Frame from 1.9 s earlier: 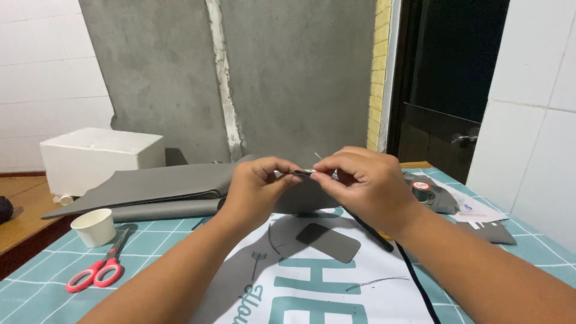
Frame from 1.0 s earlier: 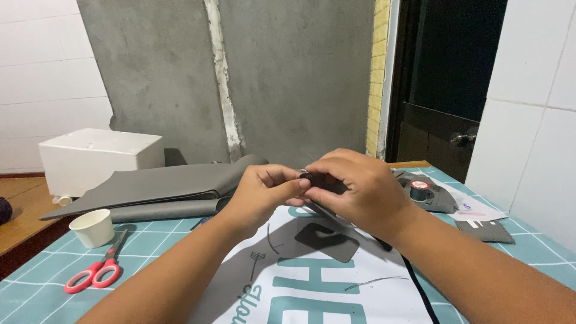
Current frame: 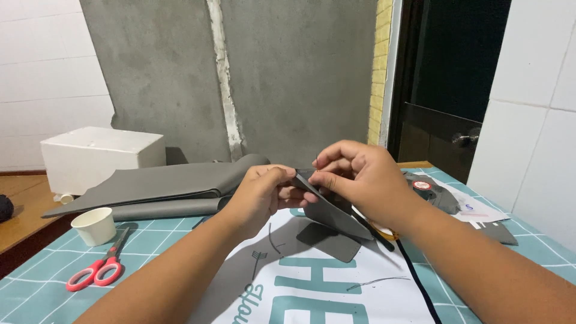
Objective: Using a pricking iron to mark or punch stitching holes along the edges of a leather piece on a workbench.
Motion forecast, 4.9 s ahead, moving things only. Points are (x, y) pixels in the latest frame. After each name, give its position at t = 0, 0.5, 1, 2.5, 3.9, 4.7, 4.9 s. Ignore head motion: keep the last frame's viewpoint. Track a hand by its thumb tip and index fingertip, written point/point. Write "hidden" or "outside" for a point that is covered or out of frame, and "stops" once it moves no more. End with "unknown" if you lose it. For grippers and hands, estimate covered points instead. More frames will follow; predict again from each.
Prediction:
gray leather piece with stitched edge: (331, 211) (333, 211) (333, 212) (310, 183) (309, 173) (316, 188) (308, 179)
sewing needle with thread: (316, 166) hidden hidden (349, 135) hidden hidden hidden
left hand: (293, 170)/(309, 180) (294, 169)/(312, 180) (307, 187)/(313, 183) (286, 166)/(286, 161) (310, 181)/(313, 171) (309, 182)/(312, 175) (302, 176)/(304, 169)
right hand: (314, 176)/(319, 166) (315, 185)/(312, 182) (317, 184)/(313, 183) (352, 131)/(349, 138) (323, 173)/(321, 176) (326, 170)/(322, 173) (320, 173)/(320, 174)

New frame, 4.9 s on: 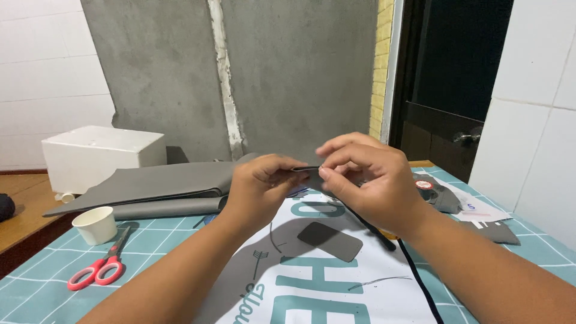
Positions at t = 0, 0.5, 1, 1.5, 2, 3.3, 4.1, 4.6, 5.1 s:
gray leather piece with stitched edge: (311, 178) (309, 192) (308, 190) (305, 171) (304, 172) (303, 178) stops
left hand: (304, 175)/(306, 168) (300, 172)/(304, 168) (298, 172)/(304, 165) (295, 165)/(302, 160) (295, 164)/(301, 162) (297, 162)/(301, 158) (299, 164)/(302, 160) stops
right hand: (322, 172)/(322, 173) (317, 185)/(313, 185) (318, 186)/(313, 187) (312, 186)/(308, 184) (310, 190)/(304, 188) (310, 191)/(307, 189) (311, 192)/(308, 189) (316, 193)/(309, 189) (317, 193)/(309, 189)

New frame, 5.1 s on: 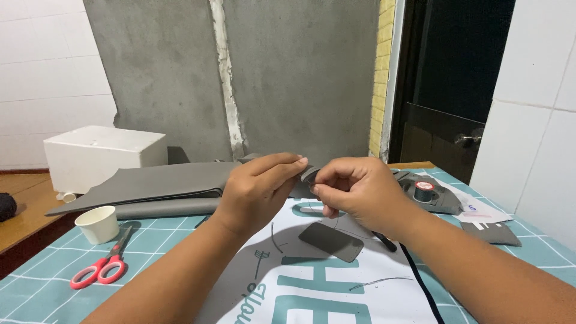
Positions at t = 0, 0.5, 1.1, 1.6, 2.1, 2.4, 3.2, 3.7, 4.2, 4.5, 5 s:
gray leather piece with stitched edge: (303, 181) (304, 181) (309, 175) (308, 199) (320, 205) (318, 207) stops
sewing needle with thread: (311, 186) (310, 186) hidden hidden (326, 166) (359, 138) (429, 117) (439, 127) (445, 133) (447, 134) (449, 141)
left hand: (297, 168)/(303, 163) (298, 166)/(304, 165) (303, 170)/(308, 164) (308, 185)/(315, 178) (312, 186)/(317, 183) (305, 186)/(313, 179) (290, 182)/(306, 178) (298, 184)/(306, 179) (299, 186)/(306, 181) (301, 185)/(304, 185) (302, 186)/(305, 186)
right hand: (317, 194)/(310, 190) (312, 191)/(307, 186) (312, 188)/(313, 182) (314, 185)/(317, 181) (329, 163)/(326, 165) (376, 123)/(374, 125) (456, 110)/(456, 112) (476, 119)/(474, 119) (484, 126)/(477, 123) (490, 125)/(485, 126) (507, 148)/(504, 124)

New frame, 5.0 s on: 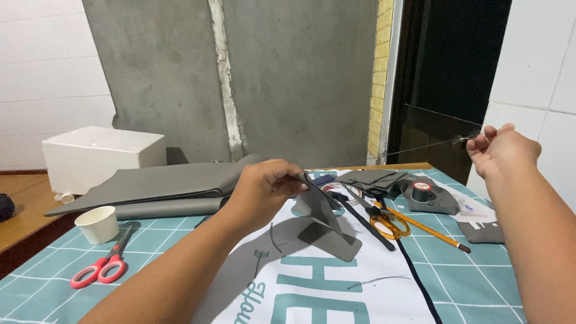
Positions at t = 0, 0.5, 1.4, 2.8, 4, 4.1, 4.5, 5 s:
gray leather piece with stitched edge: (315, 203) (314, 203) (315, 203) (314, 208) (321, 223) stops
sewing needle with thread: (448, 141) (441, 130) (448, 145) hidden hidden hidden hidden hidden
left hand: (303, 186)/(306, 185) (293, 183)/(305, 181) (302, 186)/(306, 186) (302, 217)/(307, 216) (319, 241)/(325, 234) stops
right hand: (506, 149)/(502, 125) (481, 117)/(466, 119) (508, 151)/(501, 130) (392, 131)/(389, 132) (383, 205)/(397, 207) (385, 207)/(399, 208) (388, 192)/(388, 198) (378, 179)/(382, 188)

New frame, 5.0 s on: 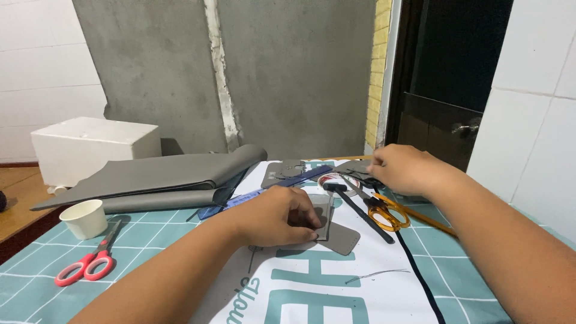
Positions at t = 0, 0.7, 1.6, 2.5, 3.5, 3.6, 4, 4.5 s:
gray leather piece with stitched edge: (316, 214) (318, 215) (303, 214) (295, 211) stops
steel pricking iron: hidden (381, 128) (343, 249) (330, 223) (325, 227) stops
left hand: (313, 235)/(319, 226) (314, 235)/(319, 230) (303, 251)/(319, 247) (307, 257)/(319, 263) (307, 261)/(319, 266) stops
right hand: (374, 168)/(379, 178) (380, 107)/(369, 118) (345, 256)/(335, 268) (327, 220)/(326, 247) (320, 222)/(323, 249) (319, 222)/(324, 249) (318, 223)/(321, 251) (317, 227)/(320, 253)

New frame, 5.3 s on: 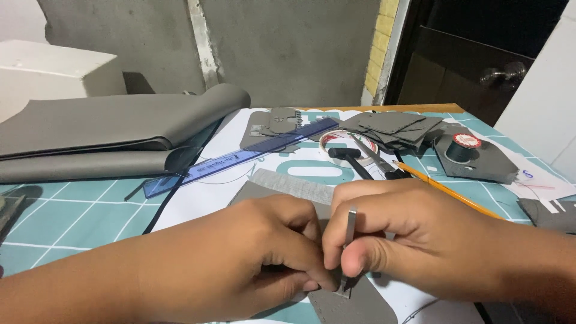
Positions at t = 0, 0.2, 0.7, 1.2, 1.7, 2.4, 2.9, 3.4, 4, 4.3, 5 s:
gray leather piece with stitched edge: (297, 202) (297, 202) (297, 203) (298, 203) (296, 204) (307, 308) stops
steel pricking iron: (347, 250) (347, 256) (352, 247) (349, 253) (350, 251) (346, 246) (348, 251) (345, 236) (342, 226) (344, 245) (347, 247)
left hand: (313, 285)/(341, 295) (312, 284)/(330, 298) (311, 285)/(338, 294) (313, 284)/(337, 296) (314, 287)/(338, 295) (341, 230)/(345, 216) (353, 239)/(354, 245) (352, 248)/(336, 261) (353, 246)/(331, 256) (349, 248)/(337, 252) (350, 269)/(344, 272)
right hand: (342, 252)/(334, 273) (341, 267)/(340, 280) (347, 248)/(346, 271) (343, 259)/(346, 277) (346, 252)/(348, 276) (339, 259)/(339, 272) outside/(316, 204) outside outside/(279, 299) (390, 191)/(357, 92) (344, 243)/(341, 240)

